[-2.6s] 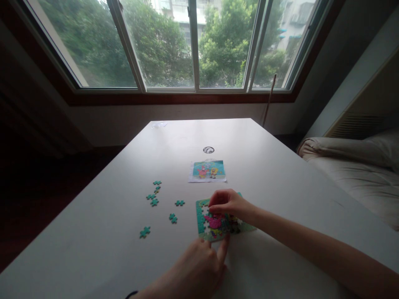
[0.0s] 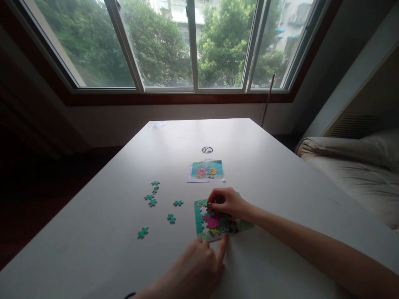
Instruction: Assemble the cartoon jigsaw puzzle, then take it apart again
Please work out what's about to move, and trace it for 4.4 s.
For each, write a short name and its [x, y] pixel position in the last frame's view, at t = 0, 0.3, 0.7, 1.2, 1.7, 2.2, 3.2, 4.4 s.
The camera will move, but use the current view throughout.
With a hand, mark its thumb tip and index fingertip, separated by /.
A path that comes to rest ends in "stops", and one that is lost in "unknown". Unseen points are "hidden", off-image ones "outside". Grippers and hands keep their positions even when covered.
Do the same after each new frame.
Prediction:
left hand: [219, 262]/[228, 236] [219, 263]/[228, 236] [218, 264]/[228, 237] [219, 265]/[229, 237] [219, 264]/[228, 236] [219, 263]/[228, 235] [219, 263]/[228, 237] [144, 195]/[145, 196]

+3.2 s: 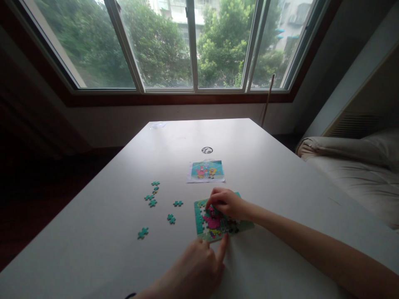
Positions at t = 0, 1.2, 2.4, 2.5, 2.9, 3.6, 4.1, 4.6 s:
teal puzzle piece: [155, 184] [155, 184] [159, 202] [159, 203] [159, 206] [177, 199] [194, 205] [194, 205]
teal puzzle piece: [153, 203] [153, 203] [150, 216] stops
left hand: [219, 263]/[228, 237] [144, 196]/[145, 196] unknown
right hand: [215, 205]/[205, 210] [215, 209]/[206, 208] [232, 173]/[228, 172] [231, 174]/[227, 174] stops

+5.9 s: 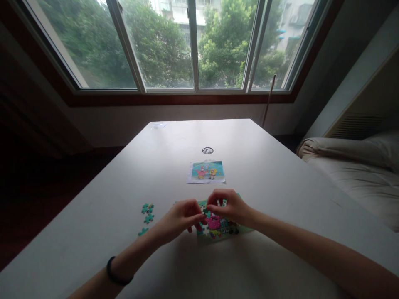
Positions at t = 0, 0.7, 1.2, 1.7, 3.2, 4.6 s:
left hand: [207, 216]/[201, 220] [192, 238]/[207, 220] [193, 240]/[207, 220] [191, 241]/[206, 218] [190, 241]/[203, 222] [191, 229]/[198, 216]
right hand: [209, 208]/[209, 209] [205, 203]/[205, 203] [204, 205]/[204, 205] [205, 205]/[203, 205] [197, 206]/[205, 200] [204, 193]/[205, 195]

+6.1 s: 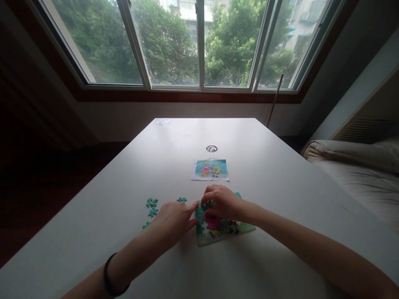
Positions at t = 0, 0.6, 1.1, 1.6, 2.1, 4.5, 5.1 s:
left hand: [196, 220]/[200, 206] [196, 220]/[200, 205] [196, 220]/[200, 203] [195, 220]/[201, 202] [195, 221]/[201, 202] [151, 204]/[156, 200] [158, 199]/[156, 200]
right hand: [206, 215]/[202, 206] [206, 214]/[202, 205] [207, 215]/[203, 205] [206, 215]/[203, 204] [206, 215]/[203, 205] [220, 172]/[220, 174] [219, 173]/[220, 175]

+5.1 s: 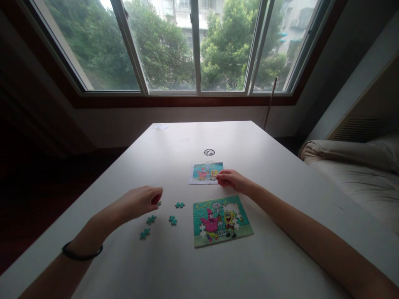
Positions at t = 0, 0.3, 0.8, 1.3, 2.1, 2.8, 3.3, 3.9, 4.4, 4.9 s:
cartoon jigsaw puzzle board: [221, 220] [221, 220] [223, 223] [223, 224] [224, 228] [225, 228] [225, 227] stops
left hand: [156, 205]/[154, 206] [171, 202]/[172, 203] [190, 216]/[192, 213] [194, 216]/[200, 203] [200, 223]/[199, 215] [205, 211]/[201, 206] stops
right hand: [216, 177]/[217, 179] [210, 189]/[211, 188] [208, 220]/[203, 203] [208, 219]/[204, 204] [210, 224]/[204, 208] [208, 218]/[204, 210] [203, 218]/[202, 208] [206, 218]/[202, 210] stops

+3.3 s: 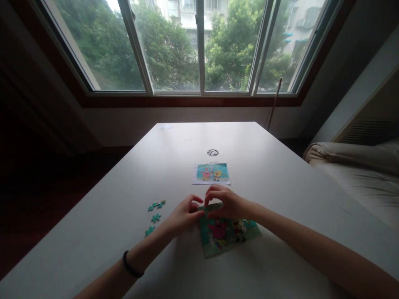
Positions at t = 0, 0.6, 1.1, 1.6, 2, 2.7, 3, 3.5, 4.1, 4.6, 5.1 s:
teal puzzle piece: hidden hidden hidden hidden hidden [214, 199] [214, 198] [212, 207] [217, 209] [225, 179] [222, 184]
left hand: [209, 211]/[203, 205] [209, 210]/[205, 204] [209, 211]/[206, 205] [207, 210]/[205, 205] [207, 210]/[207, 207] [202, 213]/[206, 208] [204, 214]/[211, 206] [194, 227]/[206, 212] [200, 233]/[214, 220] [222, 260]/[233, 223] [228, 250]/[234, 221]
right hand: [208, 218]/[206, 207] [210, 218]/[207, 210] [209, 218]/[208, 211] [209, 218]/[207, 213] [210, 216]/[208, 212] [217, 198]/[220, 195] [217, 198]/[221, 195] [223, 210]/[220, 205] [223, 211]/[219, 207] [228, 180]/[231, 177] [225, 183]/[226, 181]

